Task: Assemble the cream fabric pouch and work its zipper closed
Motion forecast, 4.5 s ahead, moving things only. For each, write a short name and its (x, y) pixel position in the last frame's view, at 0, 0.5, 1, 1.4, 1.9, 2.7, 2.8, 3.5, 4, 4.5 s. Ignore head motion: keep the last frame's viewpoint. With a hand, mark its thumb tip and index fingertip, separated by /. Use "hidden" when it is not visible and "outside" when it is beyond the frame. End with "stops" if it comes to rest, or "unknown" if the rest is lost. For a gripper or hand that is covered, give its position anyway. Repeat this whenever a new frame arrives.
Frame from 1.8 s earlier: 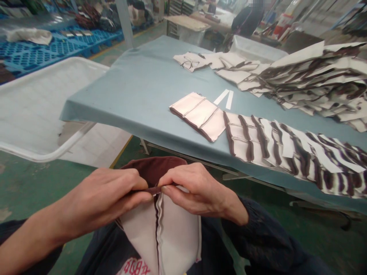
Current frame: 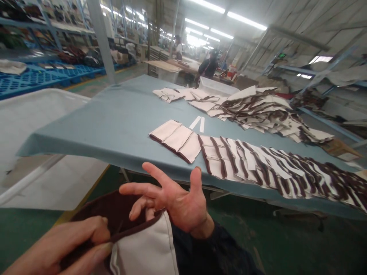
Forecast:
cream fabric pouch with brown lining: (129, 241) (128, 245) (130, 251) (134, 260) (135, 259) (128, 251) (126, 254) (124, 269) (134, 263) (132, 264)
right hand: (199, 164)/(134, 161) (185, 177)/(125, 173) (126, 240)/(117, 183) (119, 250)/(126, 238) (119, 242)/(133, 230) (130, 233)/(149, 212) (140, 220)/(138, 204) (130, 223)/(118, 211) (131, 228)/(131, 216) (131, 228)/(140, 226)

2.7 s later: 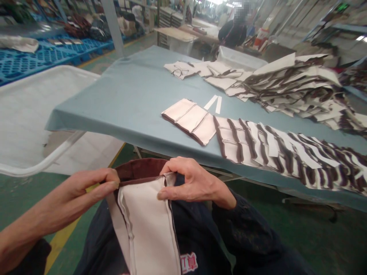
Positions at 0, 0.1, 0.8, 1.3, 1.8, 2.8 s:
cream fabric pouch with brown lining: (146, 218) (144, 220) (144, 232) (152, 229) stops
left hand: (114, 179)/(110, 199) (114, 180)/(112, 195) (143, 195)/(130, 208) (145, 192)/(140, 208) (144, 194)/(145, 212) (142, 194)/(133, 206)
right hand: (148, 203)/(164, 186) (156, 193)/(154, 178) (147, 195)/(135, 183) (148, 199)/(148, 189) (148, 199)/(156, 198) (140, 207)/(154, 201)

